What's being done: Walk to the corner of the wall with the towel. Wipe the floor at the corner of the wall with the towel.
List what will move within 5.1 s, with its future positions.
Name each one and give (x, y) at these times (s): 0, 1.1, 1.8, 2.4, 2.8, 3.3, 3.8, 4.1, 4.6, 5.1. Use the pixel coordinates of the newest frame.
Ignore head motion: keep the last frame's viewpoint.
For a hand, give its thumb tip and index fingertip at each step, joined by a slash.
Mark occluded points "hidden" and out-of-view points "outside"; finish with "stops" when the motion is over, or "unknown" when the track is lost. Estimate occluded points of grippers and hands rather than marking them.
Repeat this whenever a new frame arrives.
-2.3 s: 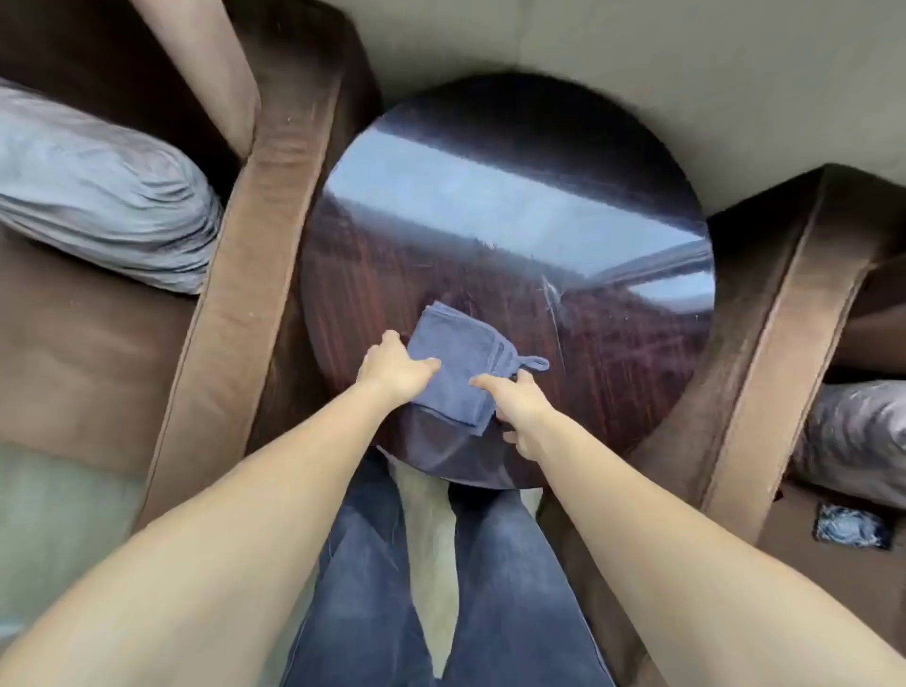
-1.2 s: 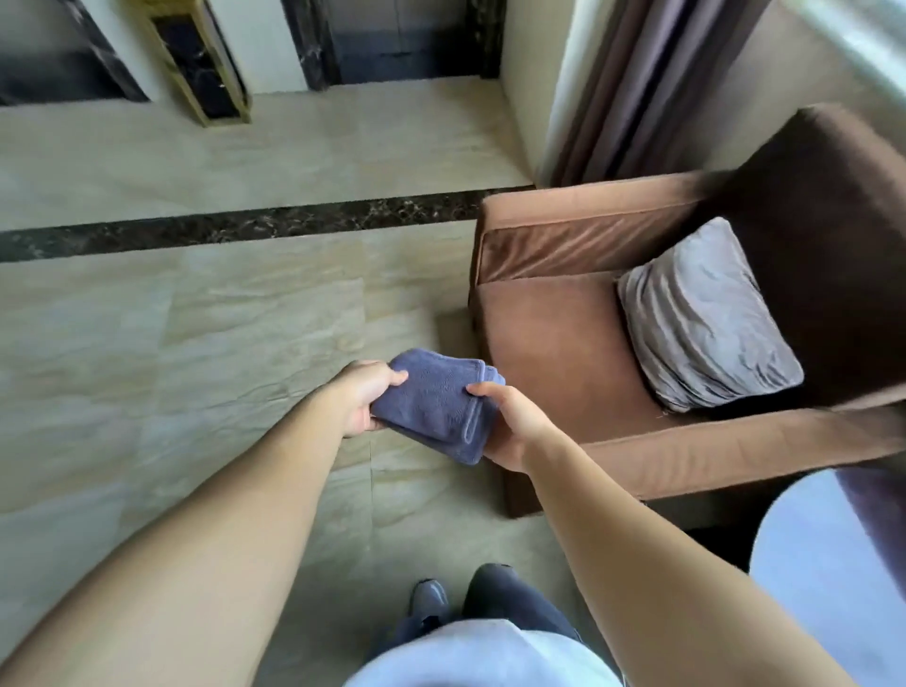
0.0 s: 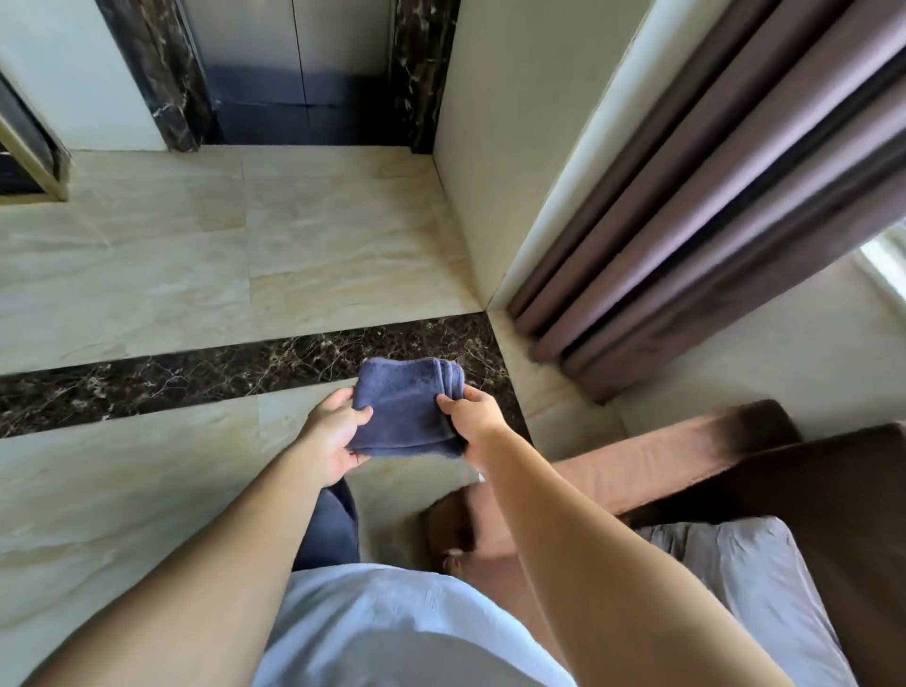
folded blue-gray towel: (408, 407) (459, 262) (442, 225) (432, 195) (421, 172) (412, 164) (378, 132) (383, 135) (380, 126) (375, 120)
left hand: (373, 411)/(373, 389) (447, 262)/(449, 256) (424, 226)/(420, 217) (407, 187)/(399, 175) (406, 182)/(397, 172) (404, 181)/(395, 177) (372, 149)/(362, 146) (372, 149)/(362, 149) (372, 147)/(361, 145) (371, 145)/(360, 141)
right hand: (435, 402)/(428, 397) (471, 262)/(469, 261) (432, 229)/(435, 220) (420, 196)/(424, 188) (411, 177)/(411, 169) (407, 175)/(400, 166) (368, 139)/(366, 131) (374, 140)/(373, 132) (371, 130)/(371, 123) (365, 125)/(365, 118)

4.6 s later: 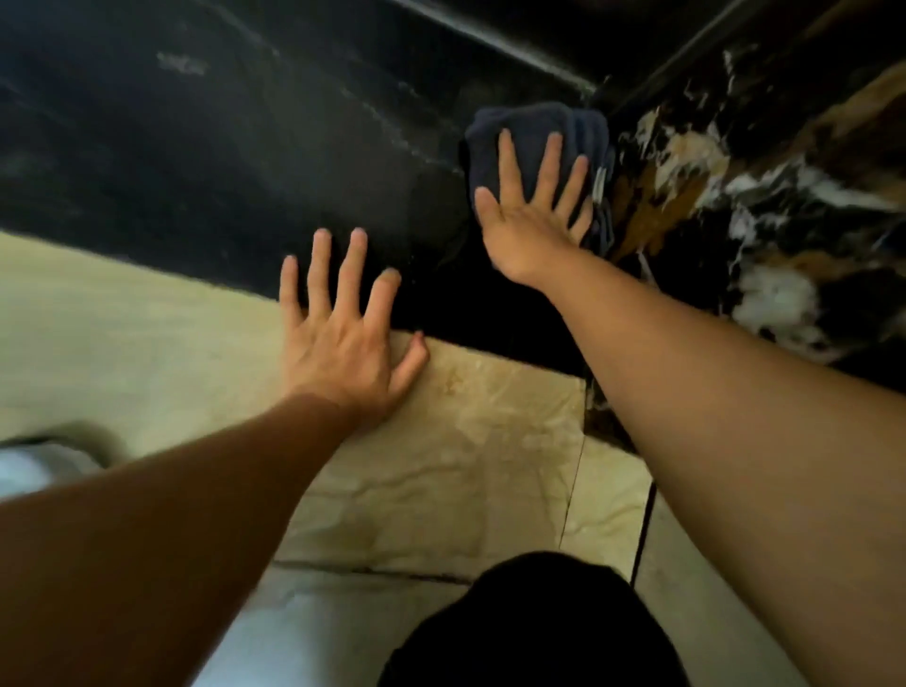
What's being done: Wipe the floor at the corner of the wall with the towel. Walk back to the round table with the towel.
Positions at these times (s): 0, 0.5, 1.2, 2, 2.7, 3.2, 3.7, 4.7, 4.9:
folded blue-gray towel: (538, 181) (527, 137) (526, 150) (548, 539) (602, 505) (564, 525) (552, 496) hidden hidden
left hand: (419, 332)/(384, 272) (421, 328)/(380, 257) (412, 316)/(379, 255) (440, 445)/(399, 371) (485, 481)/(440, 399) (522, 541)/(522, 470) (521, 499)/(538, 484) unknown
right hand: (482, 186)/(503, 135) (465, 148)/(488, 96) (470, 166)/(488, 114) (485, 579)/(497, 512) (551, 497)/(589, 452) (562, 548)/(579, 496) (575, 491)/(567, 476) unknown

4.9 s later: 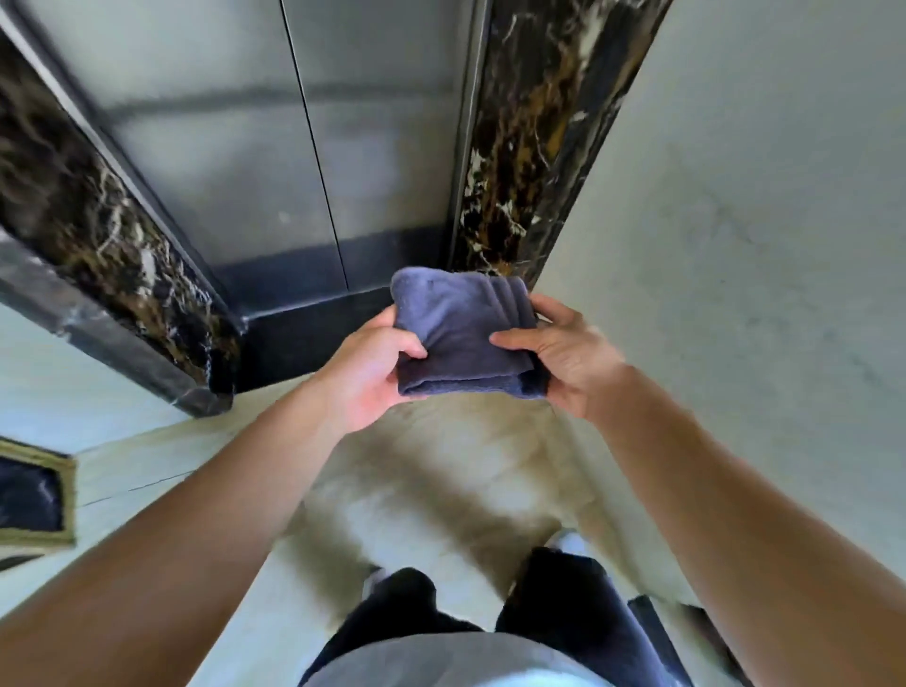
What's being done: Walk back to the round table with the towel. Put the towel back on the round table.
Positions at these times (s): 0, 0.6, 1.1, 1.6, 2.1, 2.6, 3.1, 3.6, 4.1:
folded blue-gray towel: (466, 333) outside hidden hidden hidden hidden hidden hidden hidden
left hand: (422, 360)/(448, 309) outside unknown
right hand: (485, 346)/(491, 303) outside unknown

